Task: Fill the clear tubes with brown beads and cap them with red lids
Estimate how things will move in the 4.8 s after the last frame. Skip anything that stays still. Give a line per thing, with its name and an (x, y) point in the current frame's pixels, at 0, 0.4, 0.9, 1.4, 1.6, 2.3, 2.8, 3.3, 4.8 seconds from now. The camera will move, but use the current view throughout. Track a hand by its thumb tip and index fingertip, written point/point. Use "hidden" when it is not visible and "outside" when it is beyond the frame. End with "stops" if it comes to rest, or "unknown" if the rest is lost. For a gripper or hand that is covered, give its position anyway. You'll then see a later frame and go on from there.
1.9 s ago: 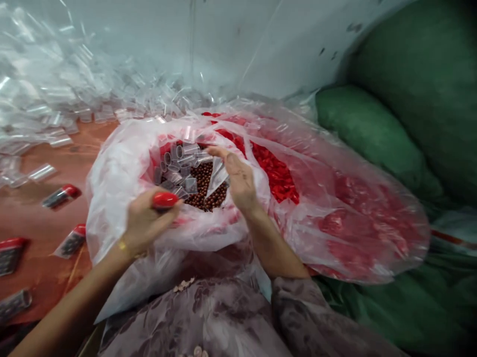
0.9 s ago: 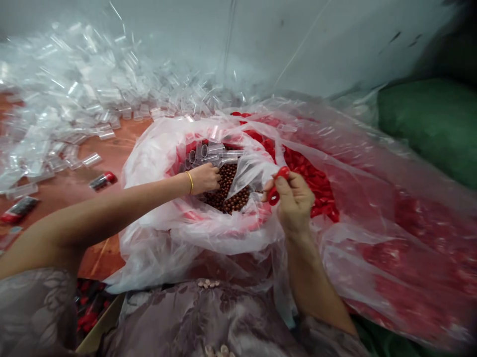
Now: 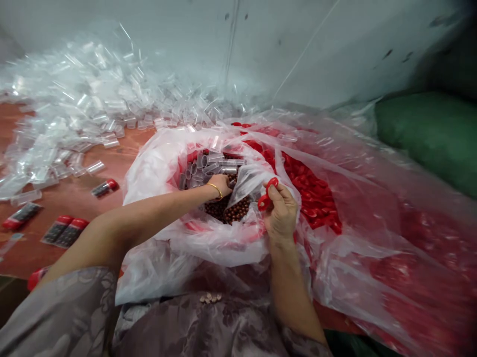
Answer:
clear plastic tube: (231, 180) (227, 171) (218, 189) (223, 185) (220, 189) (226, 207) (175, 200) hidden (80, 238)
red lid: (271, 185) (263, 202) (231, 182) (232, 178) (229, 185) (232, 206) (178, 192) hidden (87, 227)
left hand: (234, 194)/(230, 190) (235, 180)/(230, 173) (229, 204)/(230, 189) (234, 193)/(234, 186) (231, 195)/(228, 191) (229, 215)/(227, 213) (189, 203)/(186, 198) (116, 207)/(114, 195) (230, 189)/(224, 185)
right hand: (270, 186)/(266, 186) (274, 197)/(276, 199) (238, 191)/(234, 179) (240, 187)/(231, 172) (235, 196)/(226, 177) (232, 174)/(212, 163) (302, 184)/(292, 175) (309, 210)/(307, 208) (257, 187)/(256, 180)

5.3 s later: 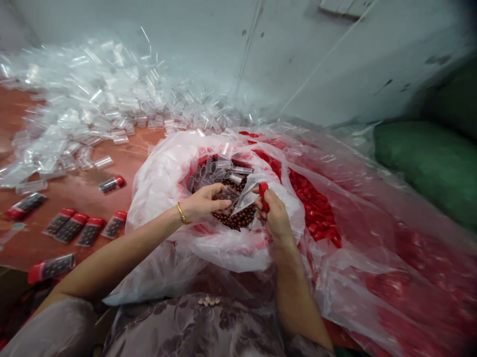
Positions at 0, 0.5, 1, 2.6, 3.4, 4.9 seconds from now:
clear plastic tube: (226, 195) (224, 193) (228, 198) (225, 202) (227, 212) (109, 210)
red lid: (263, 189) (258, 190) (258, 190) (235, 197) (233, 208) (112, 202)
left hand: (239, 204)/(231, 197) (232, 199)/(228, 193) (237, 203)/(232, 201) (231, 210)/(230, 200) (233, 221)/(228, 222) (123, 207)/(125, 192)
right hand: (265, 190)/(253, 191) (260, 190)/(248, 192) (255, 195)/(247, 194) (239, 200)/(228, 190) (253, 191)/(231, 191) (305, 224)/(312, 227)

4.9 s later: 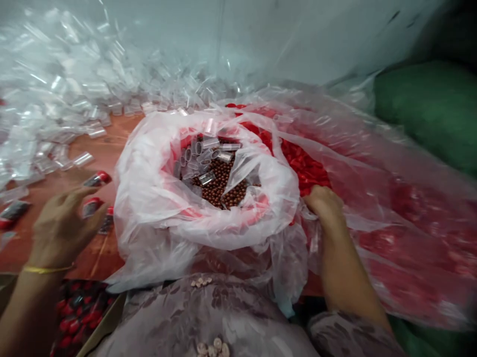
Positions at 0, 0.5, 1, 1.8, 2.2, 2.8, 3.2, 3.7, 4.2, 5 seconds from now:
clear plastic tube: hidden hidden hidden (207, 180) (207, 185) (203, 180) (202, 181) (197, 180) (195, 186) (208, 200)
red lid: hidden (276, 172) (263, 171) (261, 173) (228, 179) (222, 167) (217, 173) (210, 171) (205, 179) (215, 197)
left hand: (101, 204)/(101, 188) (210, 178)/(212, 181) (216, 180)/(208, 179) (218, 192)/(215, 179) (214, 196)/(215, 188) (215, 186)/(212, 183) (214, 187)/(211, 185) (212, 185)/(209, 185) (216, 192)/(210, 191) (219, 206)/(213, 204)
right hand: (298, 194)/(306, 196) (265, 173)/(272, 166) (254, 173)/(257, 169) (246, 176)/(246, 169) (215, 188)/(215, 182) (218, 172)/(217, 172) (224, 179)/(212, 162) (219, 185)/(207, 158) (221, 189)/(203, 167) (201, 156)/(187, 156)

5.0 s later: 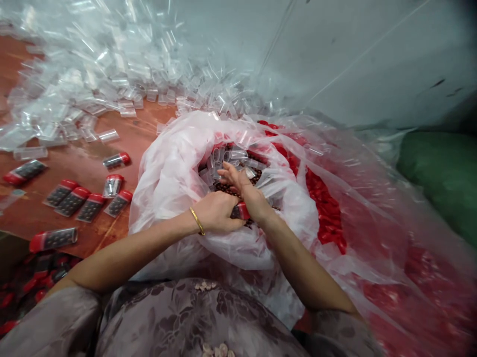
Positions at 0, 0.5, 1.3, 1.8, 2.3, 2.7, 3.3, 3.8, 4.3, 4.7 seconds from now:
clear plastic tube: (236, 211) (174, 202) hidden hidden hidden hidden (92, 216) stops
red lid: (244, 210) (177, 194) (104, 204) stops
clear plastic tube: hidden hidden hidden hidden hidden (254, 174) (247, 193) (246, 194) (243, 189) (237, 188)
red lid: hidden hidden (350, 208) (295, 189) (295, 192) (300, 190) (273, 186) (258, 184) (252, 180) (247, 183)
left hand: (242, 220)/(234, 216) (192, 208)/(189, 201) (220, 187)/(215, 187) (241, 178)/(230, 174) (245, 194)/(242, 190) (258, 181)/(257, 177) (255, 198)/(243, 199) (255, 203)/(246, 197) (253, 196)/(241, 197) (256, 194)/(239, 199)
right hand: (243, 167)/(221, 161) (332, 195)/(315, 179) (341, 206)/(356, 210) (292, 190)/(296, 189) (292, 192)/(295, 192) (302, 189)/(300, 183) (263, 188)/(258, 183) (261, 187)/(253, 184) (260, 191)/(254, 176) (255, 192)/(250, 178)

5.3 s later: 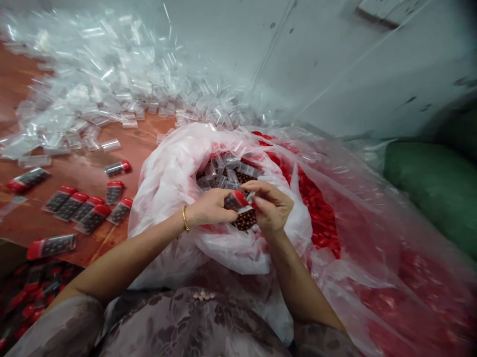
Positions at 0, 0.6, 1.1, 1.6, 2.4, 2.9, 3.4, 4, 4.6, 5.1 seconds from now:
clear plastic tube: (233, 201) (232, 217) hidden hidden hidden hidden (80, 218) stops
red lid: (241, 198) hidden hidden hidden hidden hidden (92, 207) stops
clear plastic tube: hidden hidden hidden hidden (239, 196) (245, 186) (246, 192) (246, 196) (245, 199) (243, 196)
red lid: hidden hidden hidden hidden (299, 194) (302, 194) (290, 193) (281, 192) (260, 190) (254, 193)
right hand: (257, 192)/(246, 187) (231, 186)/(217, 168) (321, 227)/(317, 218) unknown

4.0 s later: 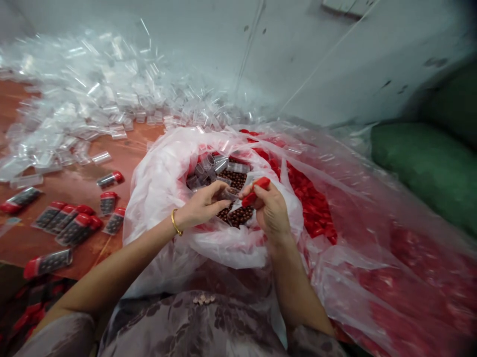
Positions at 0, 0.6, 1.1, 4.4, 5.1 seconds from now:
clear plastic tube: (230, 193) (229, 196) (227, 194) hidden (75, 223)
red lid: (260, 185) (244, 186) (239, 190) hidden (86, 210)
left hand: (231, 203)/(231, 195) (235, 203)/(232, 201) (233, 201)/(232, 196) (227, 195)/(228, 196) (239, 194)/(235, 188)
right hand: (254, 186)/(254, 187) (235, 191)/(234, 188) (242, 184)/(226, 187) (282, 191)/(271, 188) (278, 188)/(274, 188)

